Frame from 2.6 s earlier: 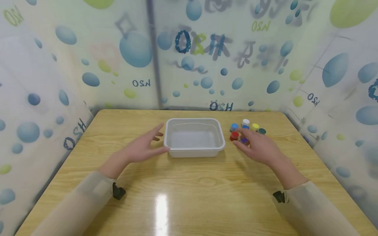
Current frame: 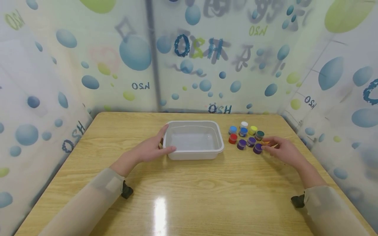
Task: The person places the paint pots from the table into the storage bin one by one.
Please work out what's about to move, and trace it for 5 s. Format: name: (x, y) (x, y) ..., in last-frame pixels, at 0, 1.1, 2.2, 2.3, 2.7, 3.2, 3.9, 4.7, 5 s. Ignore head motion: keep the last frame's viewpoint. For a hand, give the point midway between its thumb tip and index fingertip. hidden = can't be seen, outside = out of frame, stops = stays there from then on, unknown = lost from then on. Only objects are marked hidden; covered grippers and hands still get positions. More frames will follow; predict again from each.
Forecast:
purple paint pot: (258, 149) (257, 146) (230, 134) (227, 133) (213, 130) (197, 128) (178, 130) (176, 137) (176, 137)
right hand: (259, 144) (254, 146) (227, 134) (223, 133) (209, 130) (193, 128) (175, 128) (172, 136) (173, 136)

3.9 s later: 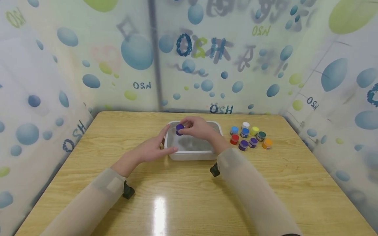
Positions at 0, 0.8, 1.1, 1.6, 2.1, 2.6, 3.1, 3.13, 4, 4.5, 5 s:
purple paint pot: (180, 130) (178, 137) stops
right hand: (176, 129) (174, 136) (174, 136) (173, 136) (173, 135) (181, 126) (208, 127) (210, 127) (247, 141) (244, 144) (240, 144)

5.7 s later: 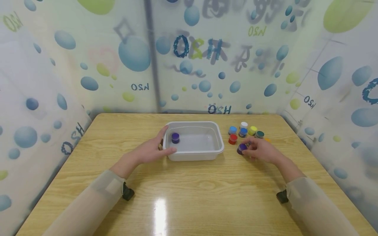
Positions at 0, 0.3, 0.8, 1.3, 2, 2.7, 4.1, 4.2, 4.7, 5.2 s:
purple paint pot: (242, 149) (242, 145) (234, 140) (217, 135) (193, 134) (177, 132) (176, 142) stops
right hand: (239, 148) (239, 145) (231, 141) (215, 135) (190, 135) (174, 132) (172, 143) stops

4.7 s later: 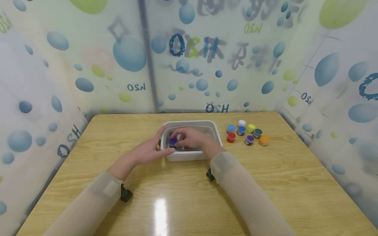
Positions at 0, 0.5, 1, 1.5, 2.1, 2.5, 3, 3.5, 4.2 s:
right hand: (170, 143) (170, 142) (170, 135) (188, 128) (226, 133) (248, 138) (247, 140) (245, 141) (241, 141)

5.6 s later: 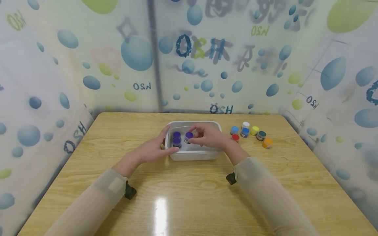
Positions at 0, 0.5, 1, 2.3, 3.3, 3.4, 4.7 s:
purple paint pot: (188, 138) (178, 142) (177, 145) stops
right hand: (185, 138) (175, 143) (173, 146) (173, 148) (173, 147) (173, 145) (244, 131)

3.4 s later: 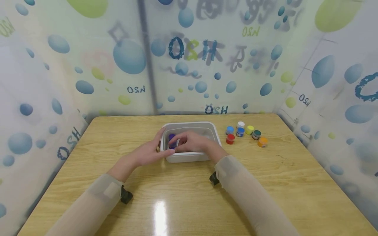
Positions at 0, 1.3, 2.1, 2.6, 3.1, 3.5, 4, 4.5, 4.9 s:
orange paint pot: (263, 142) (263, 142) (263, 142) (262, 141) (261, 142) (254, 137) (236, 135) (219, 130) (207, 128)
right hand: (169, 147) (239, 131) (261, 137) (260, 141) (259, 142) (250, 137) (233, 134) (216, 130) (203, 128)

